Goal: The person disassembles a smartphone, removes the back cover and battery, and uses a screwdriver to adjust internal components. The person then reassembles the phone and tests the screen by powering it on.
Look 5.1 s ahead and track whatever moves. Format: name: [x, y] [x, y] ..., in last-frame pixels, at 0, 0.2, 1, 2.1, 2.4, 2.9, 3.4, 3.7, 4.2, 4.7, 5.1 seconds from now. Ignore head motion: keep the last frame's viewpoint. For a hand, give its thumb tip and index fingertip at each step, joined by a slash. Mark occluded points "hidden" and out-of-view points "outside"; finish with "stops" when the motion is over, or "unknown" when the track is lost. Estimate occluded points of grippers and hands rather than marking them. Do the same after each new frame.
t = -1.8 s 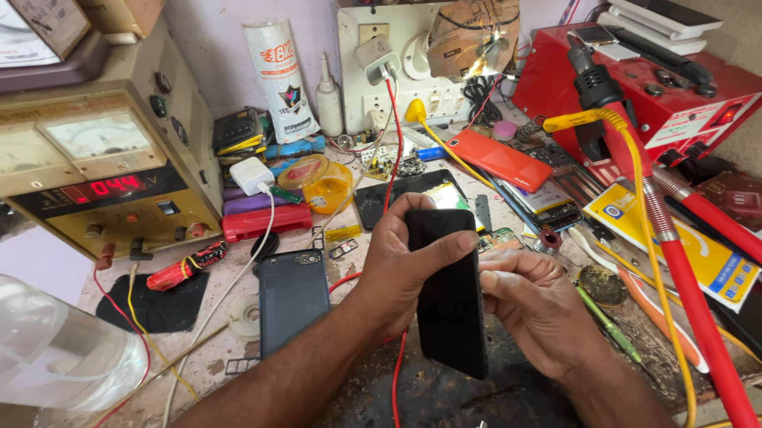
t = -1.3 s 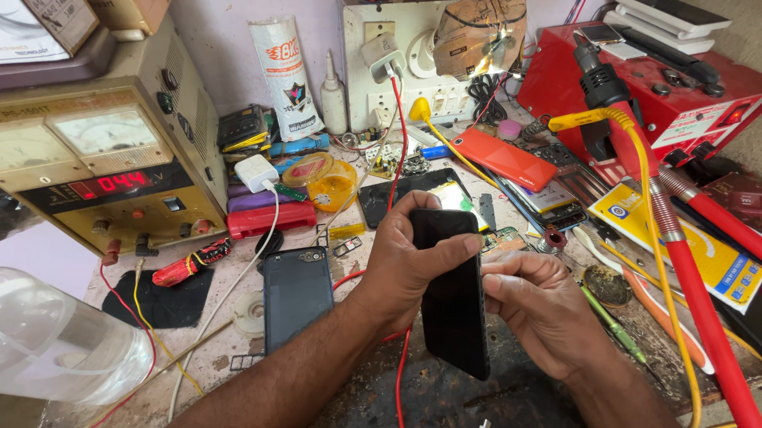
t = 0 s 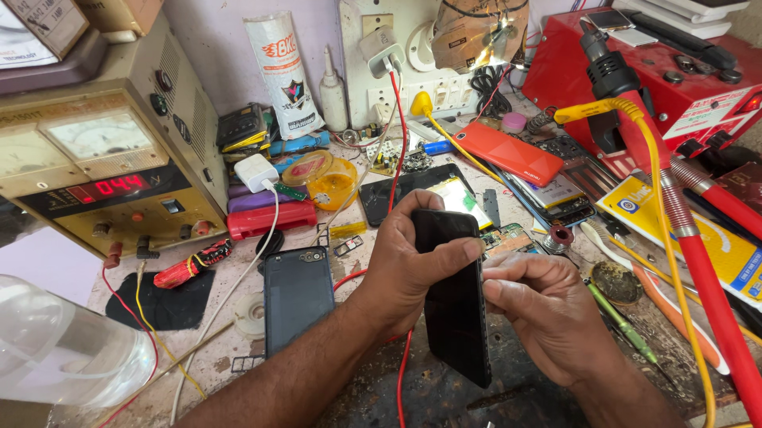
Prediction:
black smartphone with plain screen and open back: [454, 296] [454, 296] [452, 295] [455, 261] [409, 314] [383, 326] [406, 322] stops
white and yellow phone battery: [460, 200] [460, 200] [460, 200] [460, 200] [460, 200] [460, 200] [433, 208] [515, 207] [547, 301] [555, 301] [555, 314]
left hand: [474, 246]/[443, 209] [474, 248]/[444, 208] [472, 247]/[442, 208] [401, 162]/[411, 168] [350, 137]/[360, 145] [369, 152]/[372, 156] [402, 178]/[404, 181] [433, 198]/[433, 201] [470, 245]/[470, 231] [486, 248]/[483, 225] [487, 247]/[482, 233]
right hand: [496, 288]/[493, 277] [497, 290]/[494, 279] [495, 289]/[492, 279] [466, 281]/[465, 255] [436, 334]/[420, 297] [423, 370]/[389, 314] [430, 234]/[459, 198] [509, 236]/[535, 194] [528, 320]/[560, 281] [539, 348]/[602, 304] [546, 355]/[589, 309]

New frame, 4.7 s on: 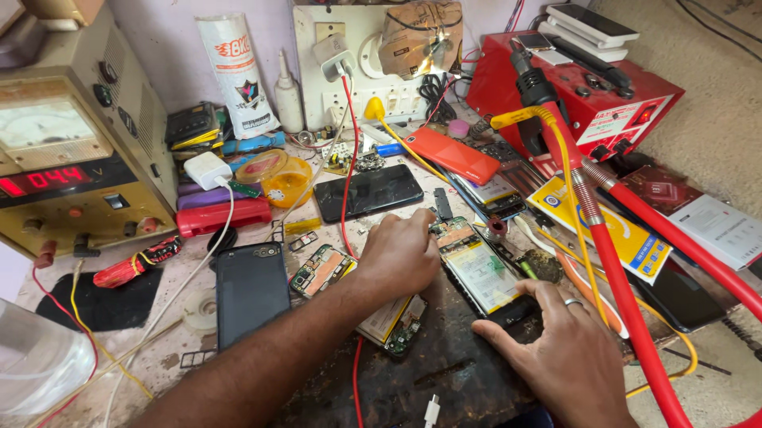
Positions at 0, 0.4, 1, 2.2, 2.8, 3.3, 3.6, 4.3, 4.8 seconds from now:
smartphone with realme-printed screen and open back: [483, 273] [483, 273] [491, 285] [454, 270] [465, 293] [476, 318] [476, 319] [478, 324] [482, 330]
white and yellow phone battery: [483, 276] [484, 288] [501, 281] [458, 279] [471, 300] [478, 324] [474, 324] [477, 326] [482, 330]
left hand: [431, 238]/[429, 219] [431, 236]/[428, 226] [463, 225]/[438, 212] [434, 250]/[462, 246] [464, 305]/[477, 249] [480, 321]/[501, 268] [475, 322]/[494, 275] [480, 323]/[498, 275] [487, 333]/[499, 279]
right hand: [476, 324]/[527, 283] [482, 330]/[517, 289] [481, 317]/[516, 283] [463, 340]/[485, 286] [503, 292]/[511, 259] [513, 288]/[513, 264] [511, 290]/[514, 267] [515, 289]/[521, 268] [514, 302]/[515, 278]

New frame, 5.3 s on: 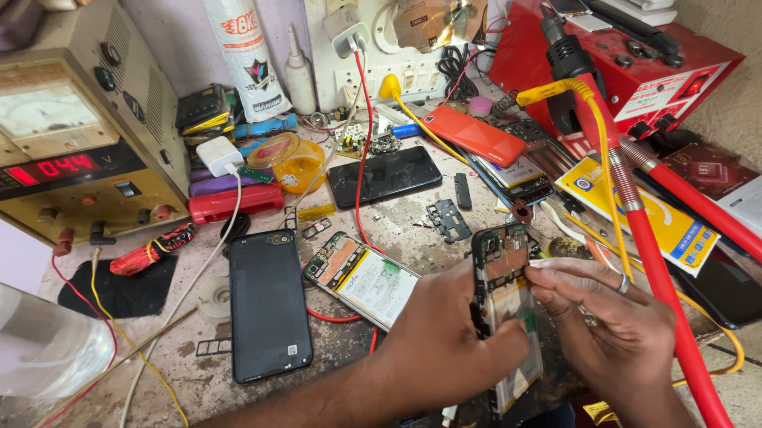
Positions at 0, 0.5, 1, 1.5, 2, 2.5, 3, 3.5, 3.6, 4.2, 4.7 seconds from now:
smartphone with realme-printed screen and open back: [506, 321] [506, 321] [517, 318] [501, 311] [504, 309] [479, 272] [454, 268] [449, 275] [451, 275] [458, 287] [460, 291]
white and yellow phone battery: [513, 339] [515, 321] [524, 335] [510, 327] [511, 326] [491, 288] hidden hidden hidden hidden hidden
left hand: [520, 328]/[524, 276] [527, 335]/[528, 278] [527, 323]/[533, 248] [508, 316]/[516, 263] [509, 313]/[523, 256] [486, 270]/[487, 252] [479, 225]/[451, 191] [476, 230]/[443, 196] [477, 232]/[444, 196] [485, 246]/[455, 204] [489, 250]/[456, 214]
right hand: [543, 293]/[541, 275] [539, 282]/[544, 278] [555, 284]/[553, 265] [541, 283]/[529, 260] [543, 268]/[542, 261] [464, 351]/[499, 257] [476, 304]/[476, 270] [496, 263]/[487, 251] [497, 262]/[489, 252] [501, 271]/[499, 266] [505, 273]/[501, 273]

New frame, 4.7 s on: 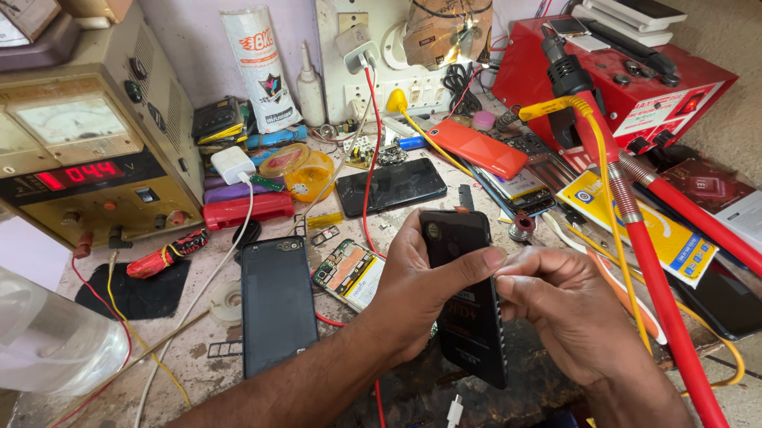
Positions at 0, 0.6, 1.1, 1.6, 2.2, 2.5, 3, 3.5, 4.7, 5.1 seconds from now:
smartphone with realme-printed screen and open back: [466, 297] [465, 299] [464, 300] [465, 301] [464, 300] [465, 298] [465, 299] [464, 297] [468, 253] [475, 254]
left hand: [493, 257]/[462, 224] [494, 259]/[463, 227] [493, 256]/[460, 229] [493, 255]/[462, 226] [492, 255]/[462, 225] [494, 253]/[462, 223] [492, 253]/[461, 225] [493, 252]/[460, 226] [445, 211]/[449, 196] [449, 214]/[459, 195]
right hand: [508, 281]/[504, 281] [512, 281]/[507, 281] [508, 278]/[504, 278] [508, 277]/[503, 278] [509, 276]/[506, 277] [508, 275]/[507, 275] [508, 275]/[506, 275] [508, 275]/[504, 275] [477, 317]/[470, 283] [491, 325]/[481, 281]

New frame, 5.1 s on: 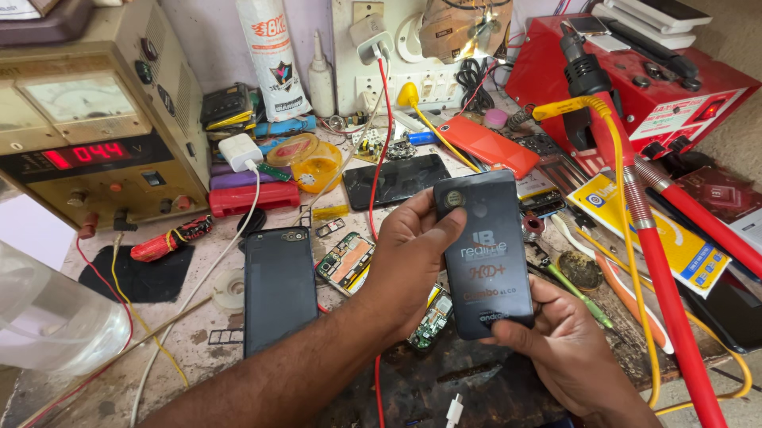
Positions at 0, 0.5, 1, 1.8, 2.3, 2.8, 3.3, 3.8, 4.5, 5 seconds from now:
smartphone with realme-printed screen and open back: [486, 254] [488, 252] [494, 257] [496, 254] [495, 253] [498, 252] [499, 254] [494, 252] [500, 255] [510, 245]
left hand: [461, 212]/[473, 193] [480, 245]/[479, 187] [488, 273]/[475, 181] [494, 285]/[500, 224] [481, 285]/[496, 219] [488, 297]/[502, 243] [489, 297]/[496, 248] [489, 281]/[494, 227] [493, 288]/[504, 240] [520, 269]/[494, 199]
right hand: [498, 327]/[489, 282] [496, 337]/[491, 278] [510, 309]/[495, 284] [513, 307]/[494, 279] [506, 324]/[494, 277] [509, 319]/[496, 273] [510, 322]/[495, 275] [509, 326]/[499, 278] [516, 316]/[501, 277] [528, 306]/[528, 270]

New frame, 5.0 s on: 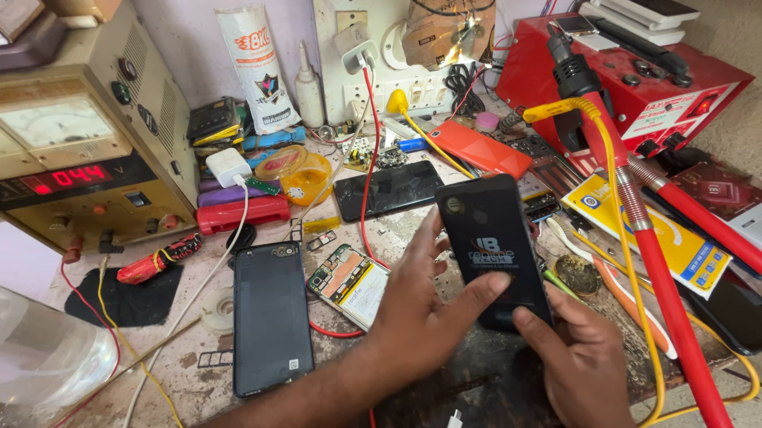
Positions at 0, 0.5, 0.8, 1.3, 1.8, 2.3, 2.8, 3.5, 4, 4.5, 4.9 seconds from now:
smartphone with realme-printed screen and open back: [494, 254] [465, 278] [468, 277] [463, 281] [463, 281] [468, 283] [471, 284] [481, 267] [494, 274] stops
left hand: [503, 282]/[473, 210] [434, 240]/[471, 227] [439, 246]/[467, 225] [440, 246]/[468, 224] [431, 240]/[466, 222] [439, 237]/[474, 228] [471, 281]/[480, 234] [423, 223]/[416, 177] [450, 241]/[451, 201] [430, 221]/[452, 203] [430, 221]/[451, 206]
right hand: [518, 315]/[516, 278] [460, 362]/[501, 290] [466, 358]/[538, 294] [462, 364]/[531, 294] [464, 365]/[538, 285] [505, 329]/[507, 288] [509, 328]/[515, 286] [514, 322]/[497, 279] [513, 326]/[499, 312] [514, 321]/[496, 305] [516, 322]/[496, 306]

